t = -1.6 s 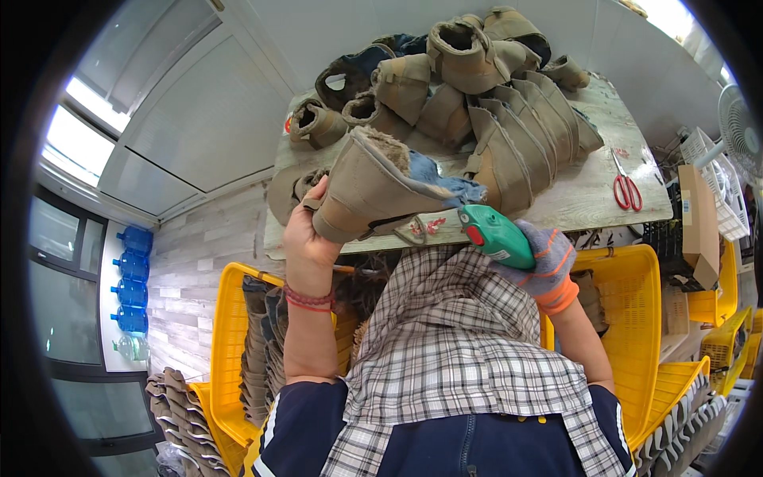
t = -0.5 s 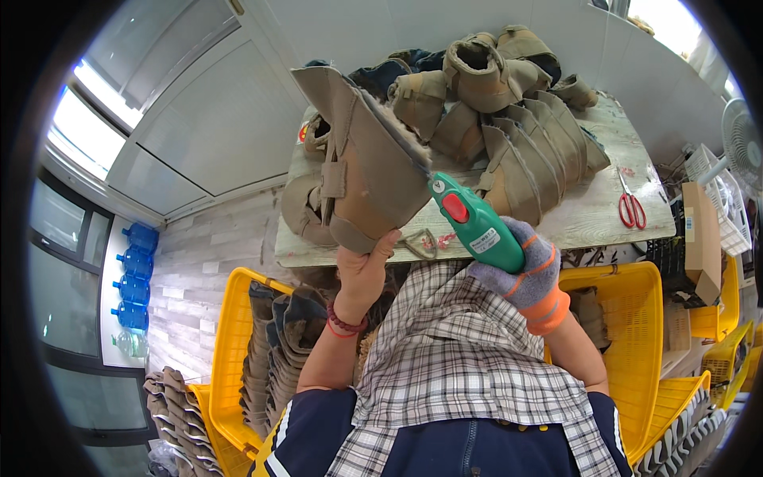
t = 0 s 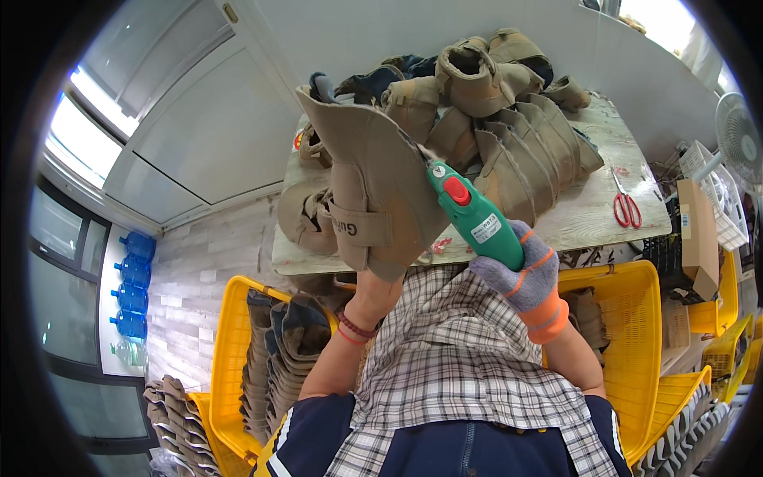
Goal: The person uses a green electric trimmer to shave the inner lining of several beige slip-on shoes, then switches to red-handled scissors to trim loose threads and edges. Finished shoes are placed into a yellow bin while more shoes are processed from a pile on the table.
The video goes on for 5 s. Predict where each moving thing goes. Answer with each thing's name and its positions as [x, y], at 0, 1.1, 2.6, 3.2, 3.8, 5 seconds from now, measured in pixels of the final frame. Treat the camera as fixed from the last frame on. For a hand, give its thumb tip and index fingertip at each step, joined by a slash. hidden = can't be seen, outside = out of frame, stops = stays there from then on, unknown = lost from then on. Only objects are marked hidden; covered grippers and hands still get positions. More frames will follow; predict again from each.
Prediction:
green electric trimmer: [473, 216] [596, 239] [552, 253] [498, 248] [484, 261] [451, 248]
beige fur-lined shoe upper: [376, 185] [396, 31] [382, 52] stops
beige fur-lined shoe upper: [501, 182] [501, 182] [393, 205] [348, 206] [359, 216] [327, 199]
left hand: [398, 256]/[413, 240] [455, 35]/[456, 28] [372, 216]/[366, 199] [284, 207]/[301, 191] [296, 217]/[312, 203] [343, 263]/[324, 231]
right hand: [469, 266]/[487, 229] [589, 264]/[591, 260] [541, 279]/[556, 263] [498, 277]/[525, 241] [485, 288]/[511, 249] [450, 297]/[467, 244]

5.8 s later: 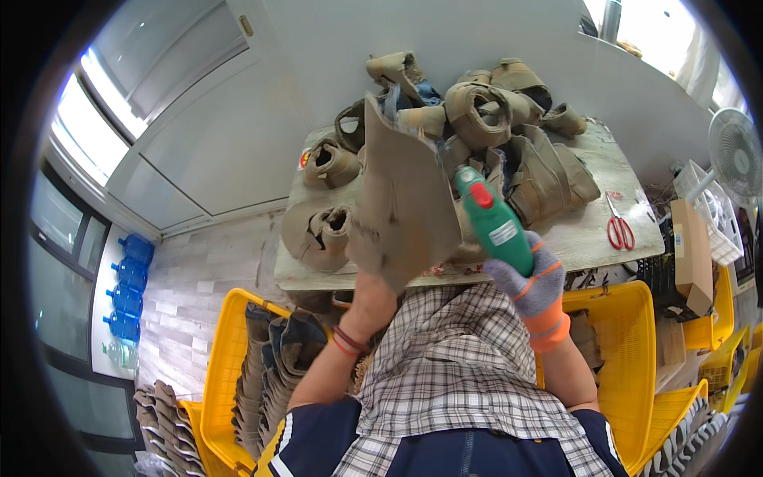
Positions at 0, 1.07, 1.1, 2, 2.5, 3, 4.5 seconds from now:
green electric trimmer: [494, 222] [527, 274] [524, 276] [515, 285] [500, 290] [476, 290] [582, 218]
beige fur-lined shoe upper: [403, 197] [422, 82] stops
nested pair of beige shoe uppers: hidden [402, 236] [392, 242] [385, 254] [390, 255] [379, 242] [480, 76]
left hand: [386, 270]/[401, 246] [341, 243]/[359, 229] [332, 246]/[350, 231] [317, 261]/[328, 249] [322, 259]/[335, 245] [320, 278]/[328, 251] [455, 96]/[458, 78]
right hand: [487, 263]/[504, 237] [519, 302]/[538, 277] [516, 304]/[535, 278] [514, 307]/[536, 274] [499, 312]/[522, 275] [474, 322]/[490, 281] [571, 245]/[575, 239]

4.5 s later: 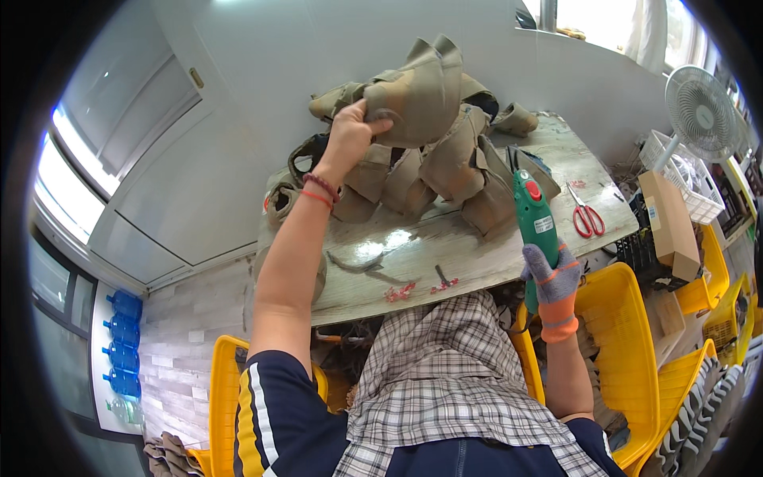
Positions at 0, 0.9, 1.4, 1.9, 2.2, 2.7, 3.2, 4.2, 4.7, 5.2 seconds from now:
green electric trimmer: [535, 219] [477, 267] [458, 279] [433, 287] [424, 280] [431, 260] [445, 249] [564, 184] [556, 195] [556, 195]
nested pair of beige shoe uppers: [414, 98] [424, 127] stops
beige fur-lined shoe upper: hidden [343, 218] [354, 237] [341, 236] [337, 230] [350, 211] [378, 237] [498, 177] [556, 150] [556, 150]
beige shoe upper with strap: [278, 276] [278, 276] [278, 276] [278, 276] [278, 276] [278, 276] [278, 276] [278, 276] [300, 264] [361, 59]
left hand: [394, 122]/[395, 104] [281, 215]/[294, 203] [301, 237]/[313, 225] [291, 245]/[304, 226] [301, 259]/[302, 234] [361, 286]/[360, 276] [377, 317]/[396, 298] [417, 324]/[422, 306] [296, 280]/[288, 265] [311, 73]/[316, 56]
right hand: [526, 248]/[532, 242] [480, 289]/[504, 253] [463, 302]/[483, 266] [441, 318]/[451, 277] [430, 316]/[443, 275] [431, 297]/[445, 266] [443, 284]/[455, 262] [560, 192]/[568, 183] [585, 235]/[591, 226] [586, 391]/[586, 396]

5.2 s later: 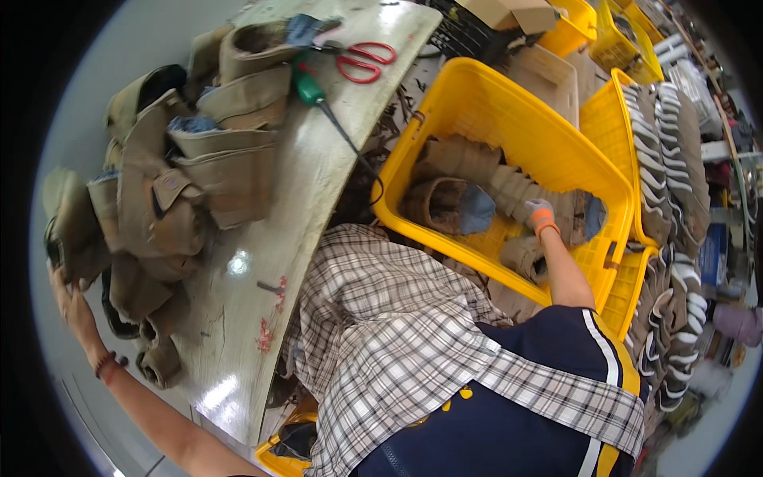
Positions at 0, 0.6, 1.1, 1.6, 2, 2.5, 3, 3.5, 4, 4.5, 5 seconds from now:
green electric trimmer: [306, 81] [306, 81] [306, 81] [306, 81] [327, 91] [363, 110] [335, 182] [290, 286] [297, 294] [278, 321] [262, 353]
beige shoe upper with strap: [74, 227] [109, 202] stops
beige shoe upper with black stripe: [455, 206] [460, 211] [487, 180] [268, 270] [217, 357] [211, 355] [210, 344] [218, 352] [222, 353] [218, 359] [202, 379]
beige shoe upper with round badge: [436, 204] [448, 198] [462, 191] [272, 304] [239, 367] [235, 361] [235, 349] [248, 356] [254, 354] [251, 356] [239, 372]
beige shoe upper with lettered strap: [416, 203] [423, 201] [431, 199] [264, 349] [257, 398] [255, 392] [256, 383] [265, 393] [268, 391] [267, 393] [257, 407]
left hand: [72, 280]/[62, 266] [68, 301]/[51, 295] [344, 274]/[336, 247] [290, 370]/[265, 349] [255, 416]/[246, 392] [251, 421]/[241, 398] [246, 409]/[238, 391] [241, 414]/[234, 392] [243, 408]/[237, 386] [247, 412]/[239, 387] [281, 406]/[257, 400]
right hand: [521, 202]/[526, 204] [415, 210]/[420, 206] [479, 221]/[475, 203] [333, 128]/[332, 124] [341, 60]/[349, 52] [374, 123]/[379, 118] [348, 183]/[356, 178] [329, 283]/[297, 252] [335, 289]/[301, 261] [318, 316]/[282, 290] [300, 355]/[270, 325]

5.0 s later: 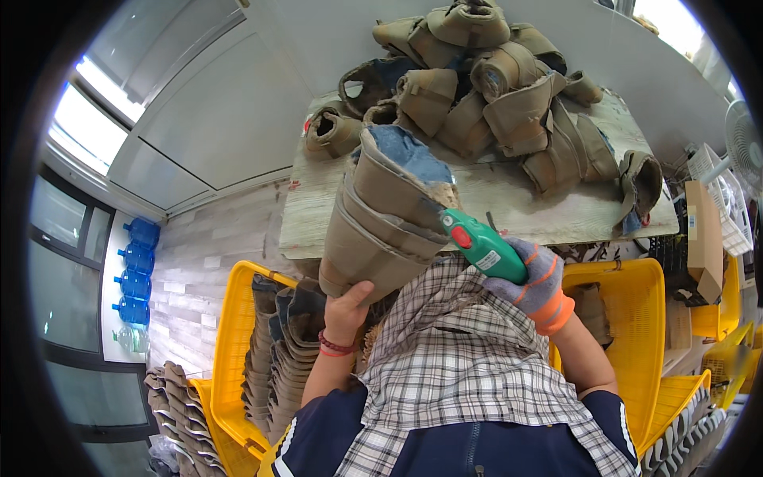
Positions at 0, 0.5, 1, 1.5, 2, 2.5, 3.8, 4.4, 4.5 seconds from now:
green electric trimmer: [483, 247] [488, 240] [480, 217] [499, 176] [513, 216] [513, 216] [512, 223] [510, 208] [511, 204]
beige shoe upper with black stripe: [403, 182] [407, 174] [413, 164] [414, 162] [410, 195] stops
beige shoe upper with round badge: [385, 223] [385, 210] [393, 188] [398, 181] [361, 138] [354, 138] [414, 127] [423, 124] [425, 126]
beige shoe upper with lettered strap: [364, 259] [366, 253] [373, 236] [367, 221] [328, 166] [321, 184] [355, 174] [376, 176] [377, 174]
left hand: [368, 285]/[354, 255] [386, 287]/[371, 258] [396, 291]/[408, 272] [372, 289]/[379, 265] [326, 210]/[326, 191] [258, 181]/[274, 159] [334, 203]/[321, 165] [389, 240]/[392, 227] [391, 248]/[399, 233]
right hand: [485, 284]/[501, 243] [487, 277]/[502, 243] [479, 253]/[497, 230] [495, 206]/[506, 198] [509, 239]/[524, 231] [508, 250]/[538, 212] [502, 270]/[526, 221] [502, 255]/[517, 221] [504, 249]/[517, 220]

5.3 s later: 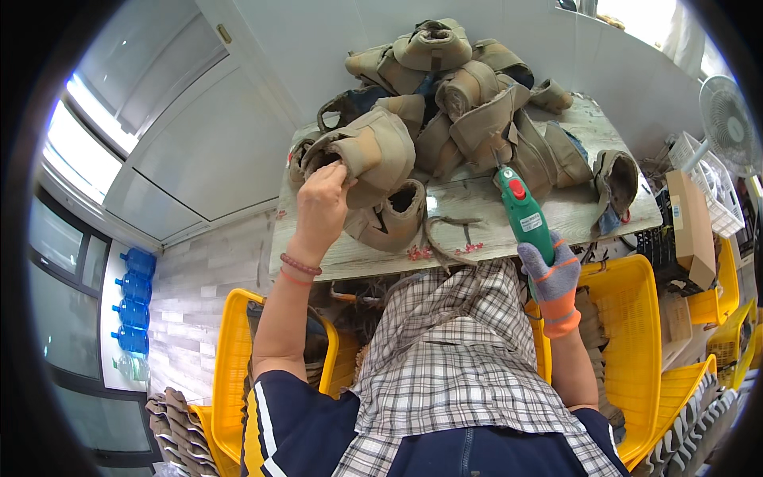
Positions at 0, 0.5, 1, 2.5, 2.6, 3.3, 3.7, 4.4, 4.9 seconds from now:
green electric trimmer: [525, 216] [502, 220] [476, 210] [428, 248] [427, 247] [432, 217] [471, 212] [581, 156] [546, 143]
beige shoe upper with round badge: [387, 145] [390, 151] [413, 154] stops
beige shoe upper with lettered strap: [353, 162] [349, 139] [295, 143] [303, 197] [303, 196] [331, 198] [314, 192] [409, 77] [408, 91]
left hand: [349, 183]/[345, 175] [323, 141]/[321, 130] [240, 158]/[247, 142] [287, 248]/[264, 217] [291, 250]/[267, 219] [355, 280]/[364, 263] [340, 269]/[344, 247] [394, 119]/[397, 109] [338, 230]/[322, 215]
right hand: [519, 248]/[528, 237] [498, 249]/[513, 236] [476, 241]/[501, 206] [433, 295]/[445, 243] [433, 295]/[445, 244] [438, 255]/[449, 228] [474, 244]/[485, 229] [571, 158]/[587, 159] [566, 155]/[571, 150]

